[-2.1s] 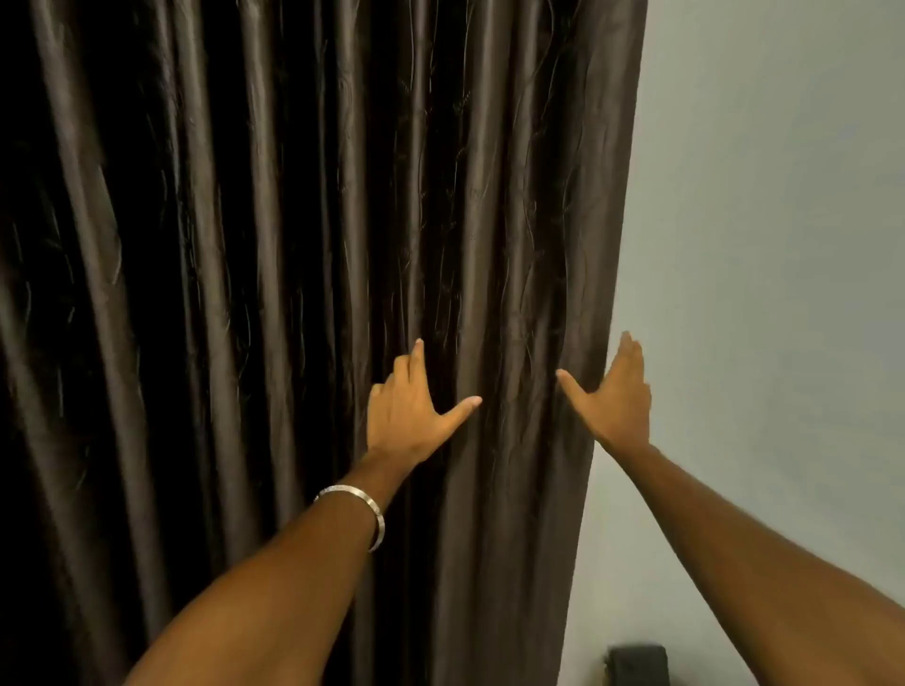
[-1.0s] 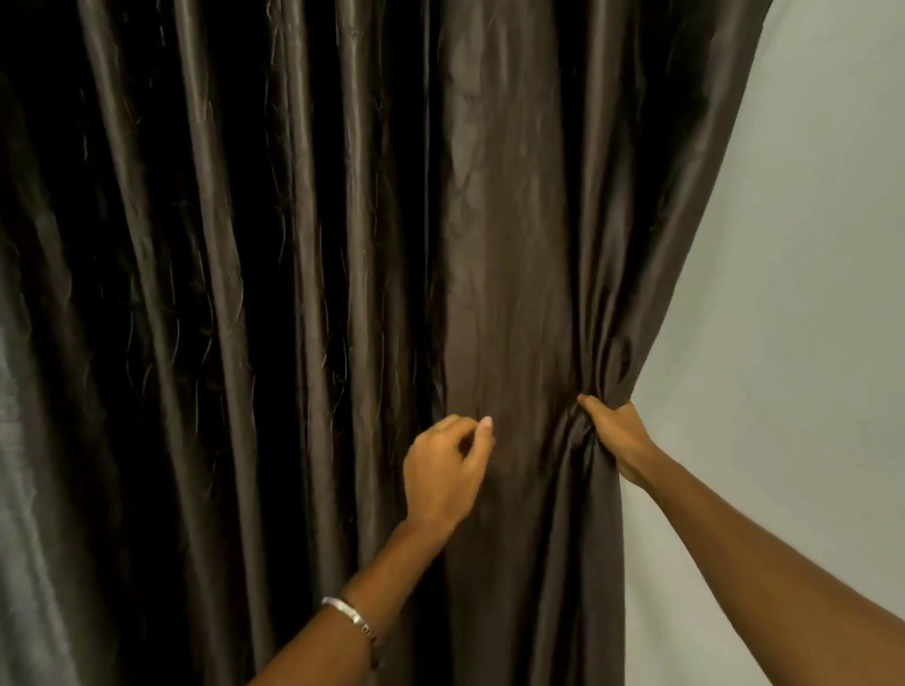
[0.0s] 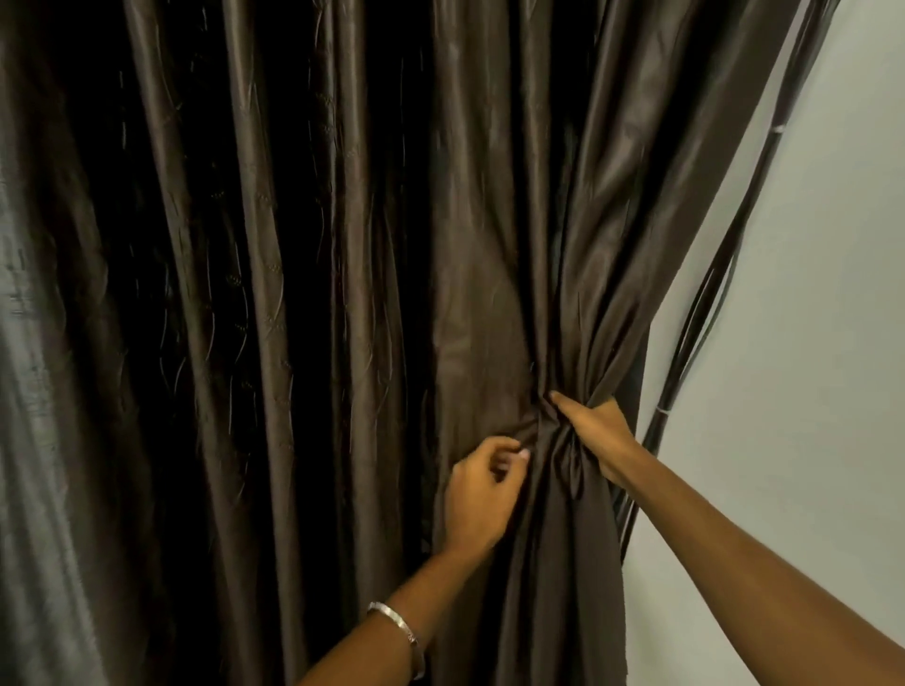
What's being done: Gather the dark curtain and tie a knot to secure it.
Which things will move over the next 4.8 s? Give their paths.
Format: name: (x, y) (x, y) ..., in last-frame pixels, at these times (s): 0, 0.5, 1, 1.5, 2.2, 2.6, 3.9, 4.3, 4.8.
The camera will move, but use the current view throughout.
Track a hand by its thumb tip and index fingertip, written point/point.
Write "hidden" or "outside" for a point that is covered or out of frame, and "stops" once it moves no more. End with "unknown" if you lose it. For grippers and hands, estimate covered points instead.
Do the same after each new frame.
dark brown curtain: (559, 339) (542, 337) (562, 328) (555, 324) (560, 332) (560, 332) (587, 330) stops
left hand: (526, 452)/(519, 446) (525, 464)/(457, 416) (519, 425)/(464, 388) (591, 420)/(558, 379) (576, 408)/(583, 408) (576, 403)/(554, 379) (541, 405)/(539, 414) (544, 409)/(541, 381) (550, 407)/(539, 404)
right hand: (551, 387)/(566, 372) (531, 398)/(537, 383) (535, 400)/(537, 382) (508, 406)/(520, 382) (585, 425)/(575, 438) (582, 372)/(577, 388) (559, 372)/(568, 360) (558, 374)/(559, 366) (562, 375)/(564, 371)

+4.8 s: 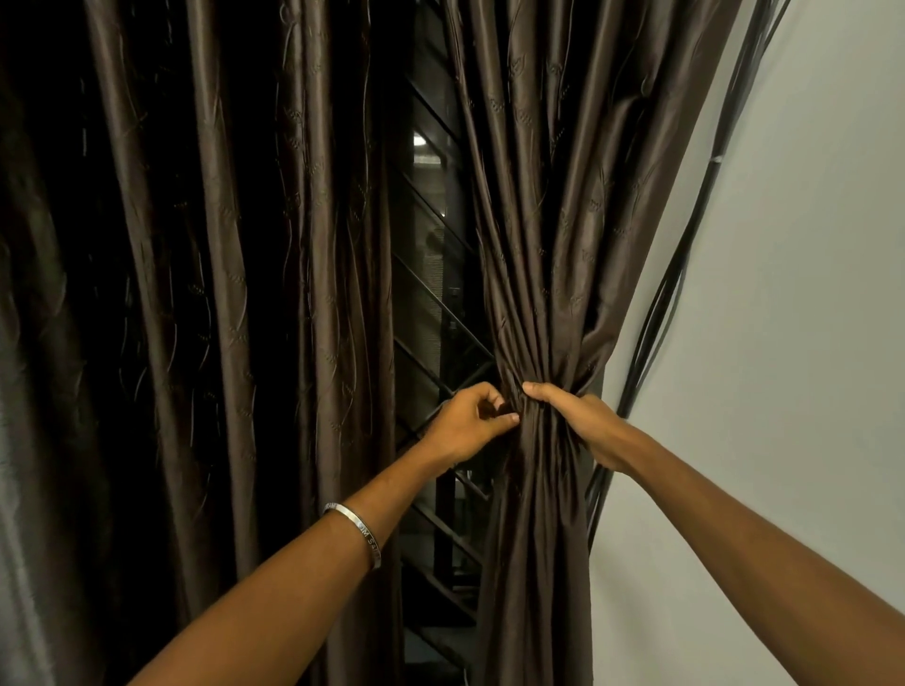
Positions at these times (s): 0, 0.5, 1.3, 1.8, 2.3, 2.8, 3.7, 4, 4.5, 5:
dark brown curtain: (549, 339) (545, 336) (543, 335) (534, 333) (533, 332) (542, 333) (536, 329) (537, 325) (524, 328) (519, 326)
brown fabric tieback: hidden hidden hidden hidden hidden hidden hidden hidden (548, 406) (509, 400)
left hand: (515, 417)/(504, 415) (507, 409)/(509, 409) (553, 403)/(549, 409) (545, 403)/(543, 399) (562, 410)/(527, 378) (559, 416)/(512, 368) (550, 418)/(524, 378) (541, 405)/(502, 385) (519, 385)/(482, 399) (502, 401)/(477, 379)
right hand: (525, 387)/(528, 383) (514, 396)/(514, 384) (550, 437)/(531, 438) (542, 430)/(529, 421) (538, 422)/(518, 415) (531, 397)/(528, 376) (539, 415)/(534, 385) (538, 421)/(533, 411) (553, 383)/(546, 394) (506, 378)/(482, 369)

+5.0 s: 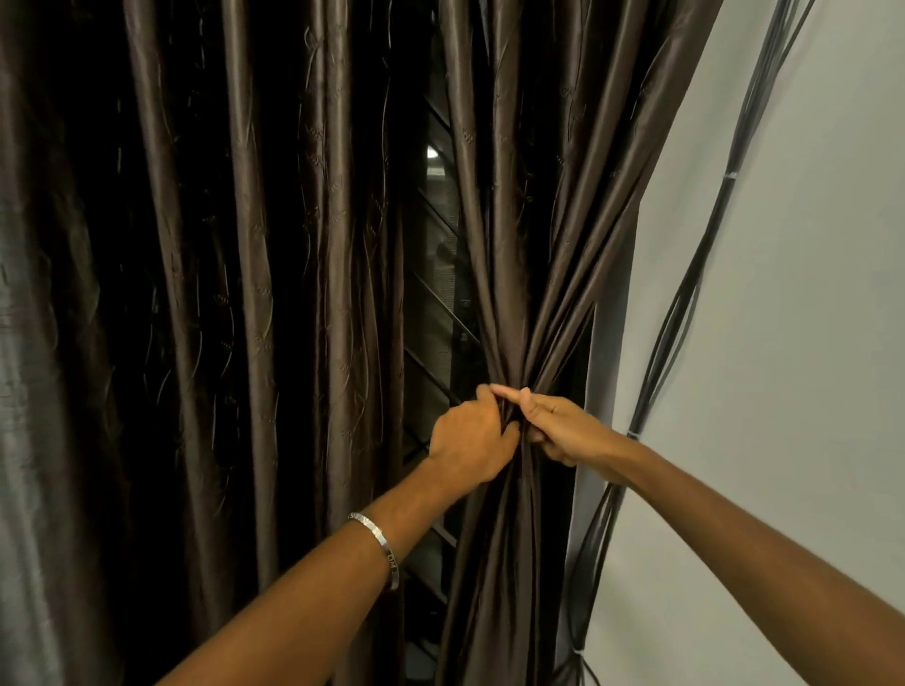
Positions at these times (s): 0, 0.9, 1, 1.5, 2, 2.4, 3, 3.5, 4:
dark brown curtain: (532, 339) (546, 341) (547, 343) (547, 338) (546, 333) (539, 329) (549, 332) (549, 326) (546, 333)
brown fabric tieback: (520, 413) (533, 425) (535, 426) (527, 413) (528, 413) (533, 424) (537, 415) (541, 421) (535, 431)
left hand: (513, 414)/(489, 392) (532, 415)/(550, 413) (533, 413)/(558, 417) (530, 415)/(556, 423) (540, 421)/(554, 428) (534, 430)/(558, 422) (529, 437)/(536, 429) (528, 411)/(548, 423) (533, 419)/(530, 429)
right hand: (518, 391)/(494, 382) (516, 418)/(506, 375) (518, 435)/(512, 381) (545, 432)/(545, 413) (536, 405)/(535, 437) (539, 418)/(543, 443) (556, 399)/(560, 429) (559, 427)/(561, 463) (536, 433)/(540, 434)

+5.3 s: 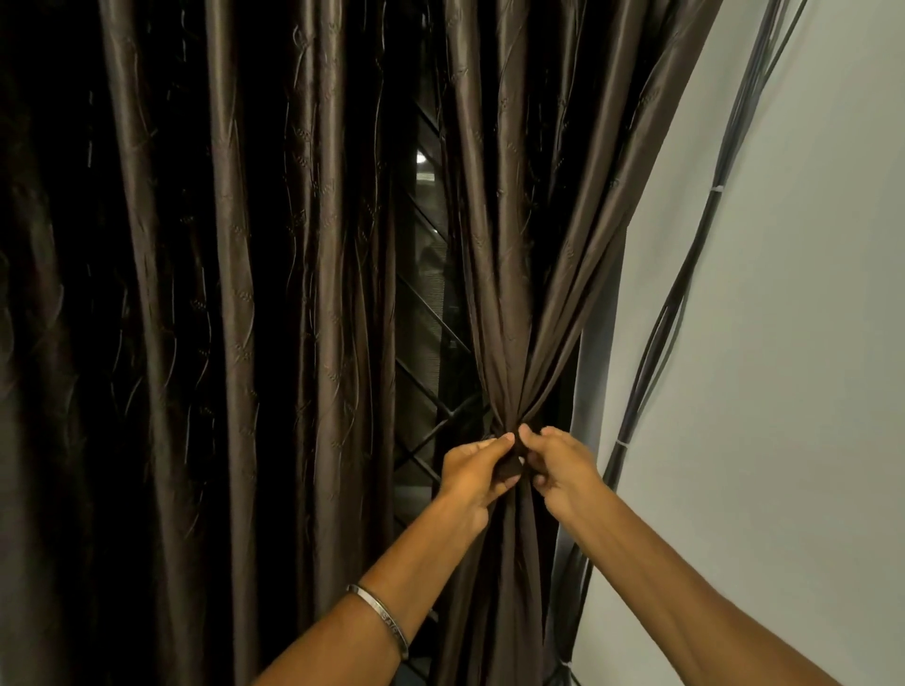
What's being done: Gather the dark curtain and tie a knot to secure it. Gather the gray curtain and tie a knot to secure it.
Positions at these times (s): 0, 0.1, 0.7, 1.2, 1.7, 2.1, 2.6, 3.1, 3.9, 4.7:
dark brown curtain: (523, 339) (523, 339) (527, 346) (544, 342) (551, 347) (539, 346) (532, 342) (531, 347) stops
brown fabric tieback: (515, 446) (514, 444) (513, 436) (536, 436) (538, 431) (526, 432) stops
left hand: (514, 437)/(520, 440) (510, 437)/(516, 439) (514, 445)/(521, 440) (522, 443)/(522, 445) (508, 449)/(512, 452) (520, 469)/(498, 452) (527, 533)/(511, 503) (532, 553)/(491, 499) (327, 510)/(314, 503) (255, 482)/(202, 418)
right hand: (518, 430)/(531, 430) (520, 434)/(528, 430) (514, 438)/(516, 428) (554, 420)/(551, 418) (581, 405)/(574, 401) (561, 411)/(564, 404) (483, 486)/(508, 467) (482, 493)/(525, 480) (346, 480)/(390, 451) (346, 457)/(356, 465)

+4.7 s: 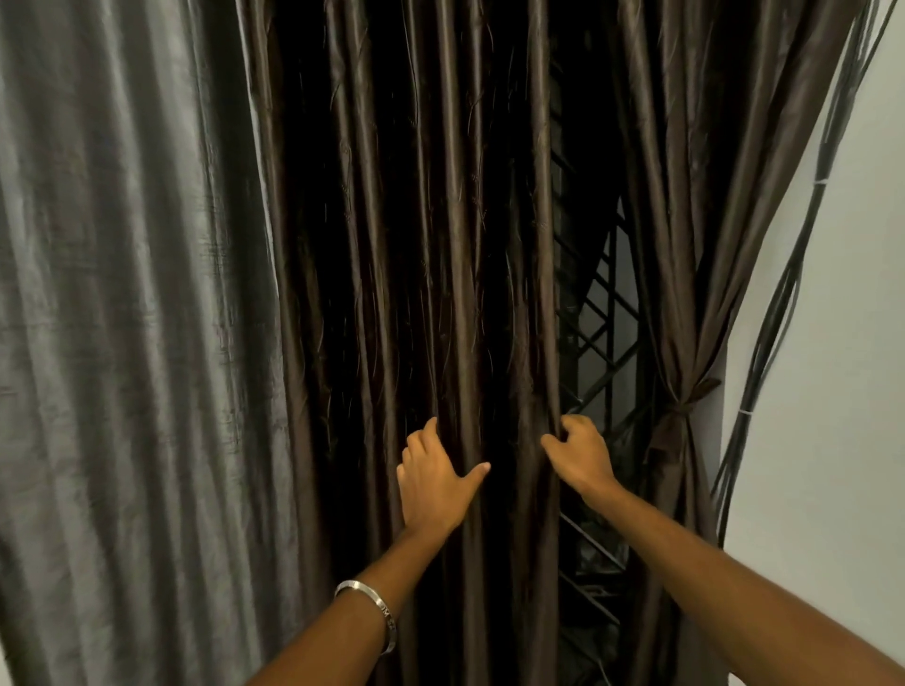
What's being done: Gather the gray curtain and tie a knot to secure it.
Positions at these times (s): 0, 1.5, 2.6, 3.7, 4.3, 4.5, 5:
dark brown curtain: (424, 339) (424, 331) (445, 341) (454, 351) (469, 339) (457, 342) (449, 335)
left hand: (487, 461)/(428, 415) (468, 457)/(461, 442) (358, 406)/(353, 396) (434, 440)/(430, 415) (459, 432)/(448, 419) (460, 372)/(430, 356) (471, 369)/(453, 355)
right hand: (546, 437)/(552, 444) (516, 412)/(523, 413) (522, 415)/(536, 405) (457, 427)/(461, 409) (458, 419)/(469, 412) (439, 436)/(447, 413) (476, 381)/(464, 392)

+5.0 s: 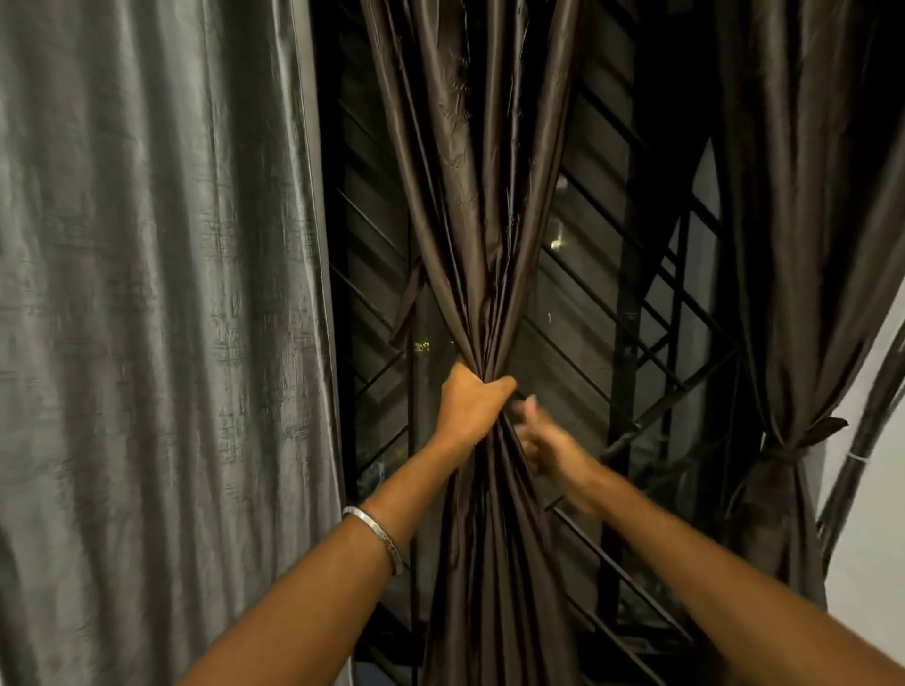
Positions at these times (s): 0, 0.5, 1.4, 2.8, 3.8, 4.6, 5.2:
dark brown curtain: (485, 339) (485, 340) (474, 319) (479, 301) (495, 296) (505, 285) (503, 287)
brown fabric tieback: (407, 304) (407, 304) (407, 304) (468, 216) (488, 235) (520, 215) (521, 232)
left hand: (511, 382)/(489, 363) (514, 396)/(515, 385) (521, 270)/(446, 282) (485, 274)/(447, 228) (489, 270)/(523, 280) (513, 263)/(523, 268) (499, 221)/(497, 247)
right hand: (517, 398)/(500, 409) (449, 314)/(446, 313) (483, 289)/(458, 292) (487, 213)/(475, 227) (490, 235)/(500, 266) (540, 208)/(539, 214) (507, 252)/(505, 265)

